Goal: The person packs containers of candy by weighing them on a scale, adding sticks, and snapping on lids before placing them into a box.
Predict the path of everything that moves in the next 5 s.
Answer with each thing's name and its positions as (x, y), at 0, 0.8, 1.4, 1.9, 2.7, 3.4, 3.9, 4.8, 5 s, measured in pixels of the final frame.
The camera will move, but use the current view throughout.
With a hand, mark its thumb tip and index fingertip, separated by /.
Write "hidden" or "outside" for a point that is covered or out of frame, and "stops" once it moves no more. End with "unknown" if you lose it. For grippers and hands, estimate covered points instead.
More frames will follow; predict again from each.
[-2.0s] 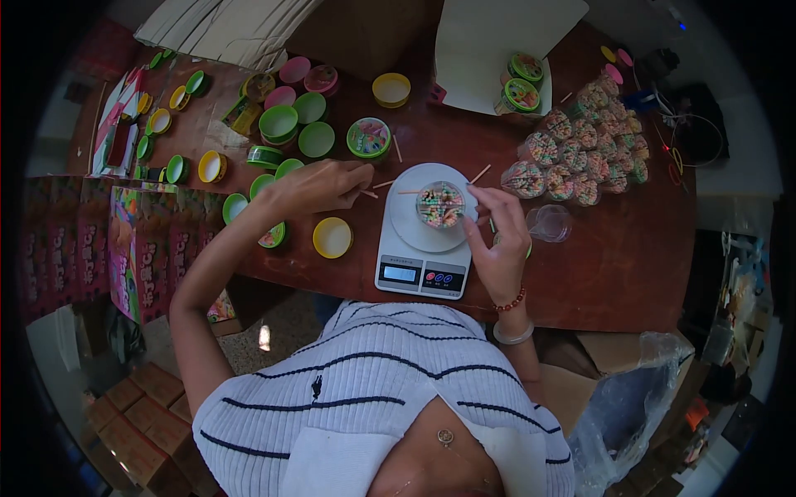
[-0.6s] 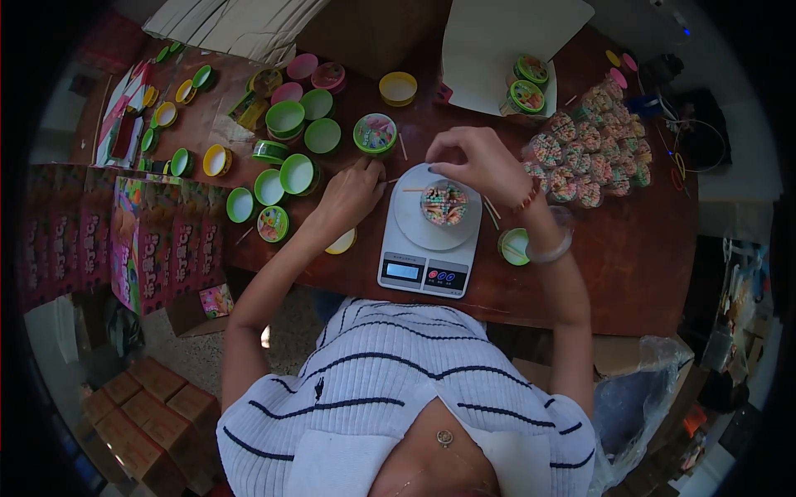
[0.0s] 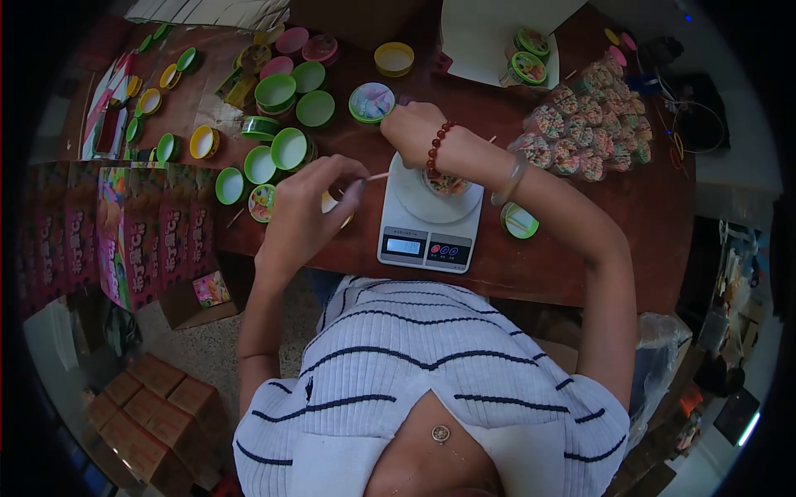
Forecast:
yellow lid: (336, 207) (336, 207) (336, 207) (336, 207) (336, 207) (337, 171) (329, 182) stops
pink candy stick: (377, 176) (448, 166) hidden hidden hidden hidden hidden hidden hidden
orange candy stick: (437, 162) (467, 168) (465, 153) hidden hidden hidden hidden hidden hidden
left hand: (355, 183)/(353, 170) (438, 184)/(438, 166) (402, 166)/(404, 147) (430, 176)/(436, 124) (328, 227)/(307, 179) (336, 200)/(324, 159) (336, 210)/(325, 173) stops
right hand: (411, 150)/(406, 140) (476, 176)/(480, 167) (479, 159)/(485, 153) (436, 186)/(467, 130) (467, 193)/(525, 143) (504, 177)/(506, 167) (505, 166)/(505, 154) (433, 193)/(464, 147) (469, 185)/(496, 147)

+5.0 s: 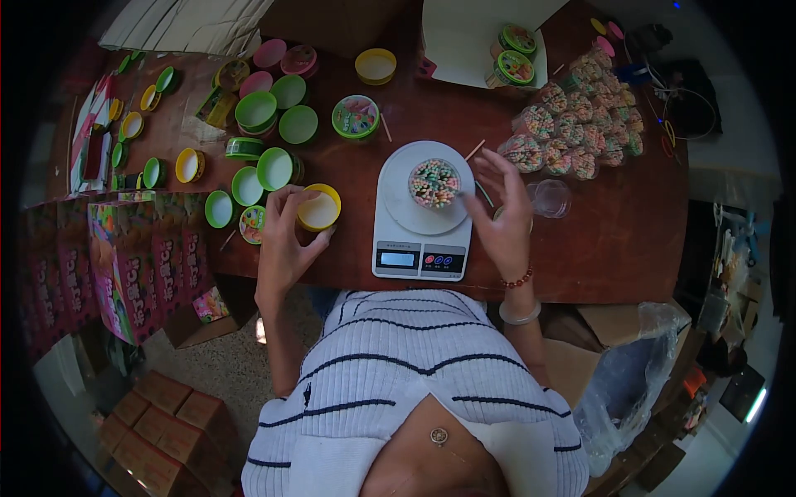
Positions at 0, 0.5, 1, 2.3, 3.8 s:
clear jar of candy sticks: (434, 183) (434, 183) (436, 184) (488, 199) (554, 161)
yellow lid: (317, 207) (322, 212) (406, 186) (485, 189) (566, 136)
left hand: (326, 231)/(314, 195) (329, 234)/(320, 199) (404, 216)/(398, 155) (497, 186)/(488, 151) (587, 151)/(579, 128)
right hand: (460, 197)/(485, 157) (489, 193)/(492, 186) (428, 211)/(458, 159) (486, 187)/(468, 177) (604, 143)/(561, 131)

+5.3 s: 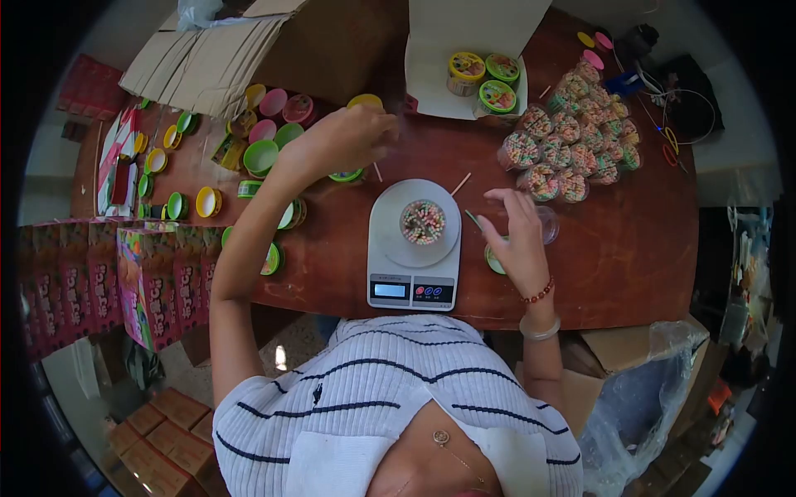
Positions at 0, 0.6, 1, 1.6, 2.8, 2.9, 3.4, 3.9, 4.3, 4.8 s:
orange candy stick: (460, 184) (460, 184) (460, 184) (460, 184) (457, 193) (459, 191) (488, 199) (497, 223) (491, 218) hidden
pink candy stick: (377, 171) (385, 170) (390, 169) (415, 221) hidden hidden hidden hidden hidden hidden
green candy stick: (473, 219) (474, 205) (441, 216) hidden hidden hidden hidden hidden hidden hidden
left hand: (386, 143)/(391, 130) (384, 166)/(381, 163) (377, 170)/(382, 160) (400, 227)/(408, 215) (263, 5)/(268, 4) (266, 5)/(269, 4) (253, 2)/outside (237, 1)/outside outside (377, 201)/(385, 193)
right hand: (477, 227)/(489, 196) (481, 213)/(479, 200) (454, 221)/(447, 209) (449, 219)/(444, 204) (466, 191)/(467, 183) (472, 192)/(473, 183) (499, 206)/(508, 202) (505, 229)/(513, 226) (503, 224)/(507, 218) (440, 226)/(443, 218)

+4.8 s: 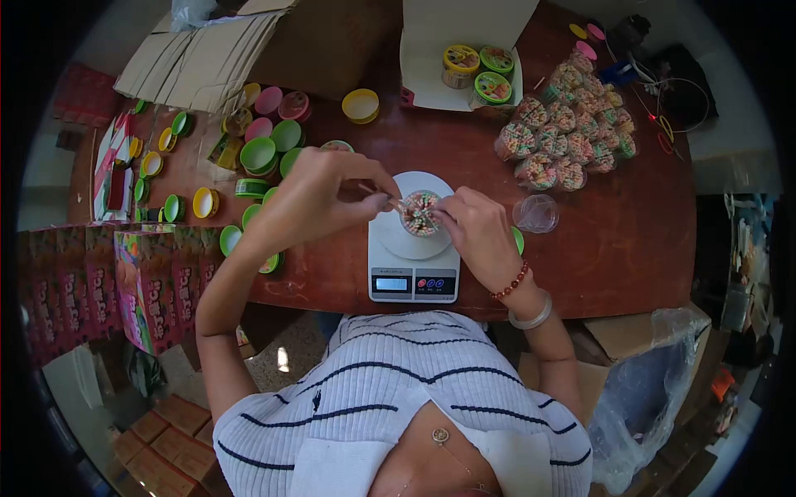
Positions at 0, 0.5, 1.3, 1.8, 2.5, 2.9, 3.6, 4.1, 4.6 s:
clear jar of candy sticks: (420, 214) (420, 214) (420, 214) (420, 214) (425, 215) (422, 203) (459, 194) (465, 192) (478, 210)
yellow lid: (361, 106) (361, 106) (361, 106) (361, 106) (361, 106) (361, 106) (390, 128) (434, 167) (446, 195)
green lid: (292, 162) (292, 162) (292, 162) (292, 162) (340, 176) (385, 191) (285, 141) stops
green lid: (286, 134) (286, 134) (286, 134) (286, 134) (292, 134) (311, 108) stops
left hand: (377, 190)/(386, 182) (392, 206)/(399, 200) (407, 218)/(424, 200) (294, 181)/(294, 144) (304, 151)/(281, 121) (389, 223)/(387, 156) (359, 119)/(373, 94) (428, 186)/(418, 145) (468, 224)/(468, 176)
right hand: (441, 216)/(443, 207) (464, 219)/(468, 208) (469, 219)/(472, 208) (491, 213)/(491, 203) (420, 236)/(445, 186) (401, 235)/(420, 177) (441, 226)/(477, 174) (449, 221)/(482, 167) (514, 200)/(473, 172)

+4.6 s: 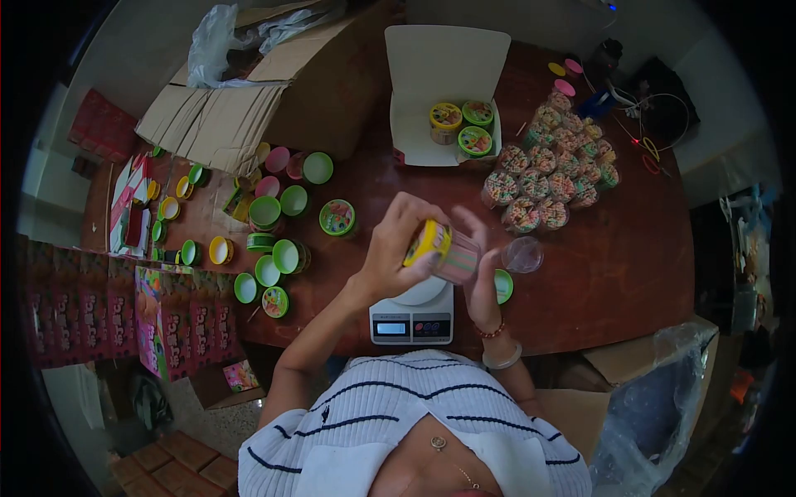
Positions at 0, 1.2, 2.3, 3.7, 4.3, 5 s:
clear jar of candy sticks: (456, 256) (441, 155) stops
yellow lid: (427, 245) (434, 140) (445, 139) stops
clear jar of candy sticks: (500, 188) (500, 188) (500, 188) (406, 274) (442, 266) (408, 273)
left hand: (446, 268)/(445, 227) (454, 160)/(444, 128) (292, 162)/(292, 148) (397, 307)/(384, 248) (435, 296)/(431, 239) (419, 297)/(401, 242)
right hand: (488, 244)/(454, 223) (496, 203)/(518, 178) (453, 273)/(469, 229) (396, 269)/(394, 237) (464, 232)/(423, 228) (413, 267)/(397, 242)

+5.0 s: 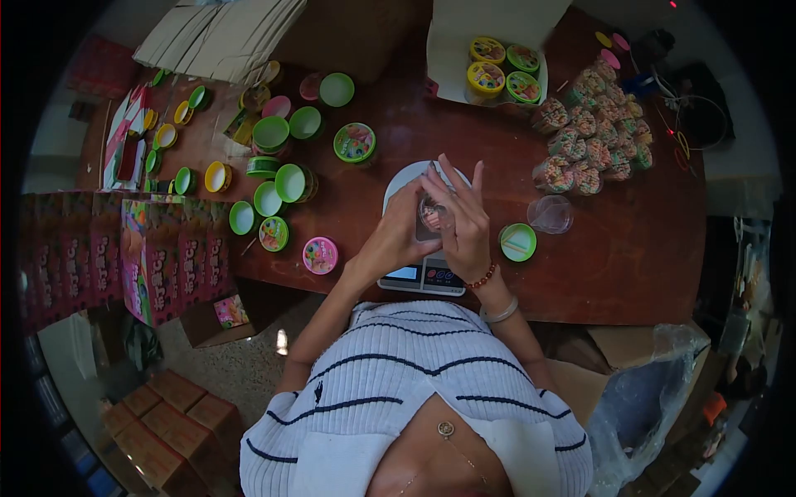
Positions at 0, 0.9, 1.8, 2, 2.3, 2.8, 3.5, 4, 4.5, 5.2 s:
clear jar of candy sticks: (430, 214) (437, 218) (458, 223) (477, 228) (483, 239) (471, 212) (491, 209) (483, 218) (498, 207) (553, 229)
pink lid: (320, 255) (320, 255) (435, 212) (437, 211) (449, 225) (448, 195) (464, 196) (456, 202) (471, 187) (525, 227)
left hand: (438, 241)/(427, 177) (326, 205)/(320, 177) (447, 238)/(447, 182) (449, 225)/(450, 182) (461, 230)/(461, 194) (450, 170)/(457, 174) (470, 187)/(472, 161) (468, 203)/(464, 185) (485, 204)/(482, 167) (520, 225)/(538, 209)
right hand: (443, 207)/(426, 176) (564, 208)/(555, 220) (433, 240)/(452, 193) (445, 254)/(464, 196) (476, 223)/(466, 209) (441, 232)/(470, 194) (480, 225)/(470, 196) (486, 217)/(464, 203) (522, 218)/(492, 180) (534, 181)/(517, 186)

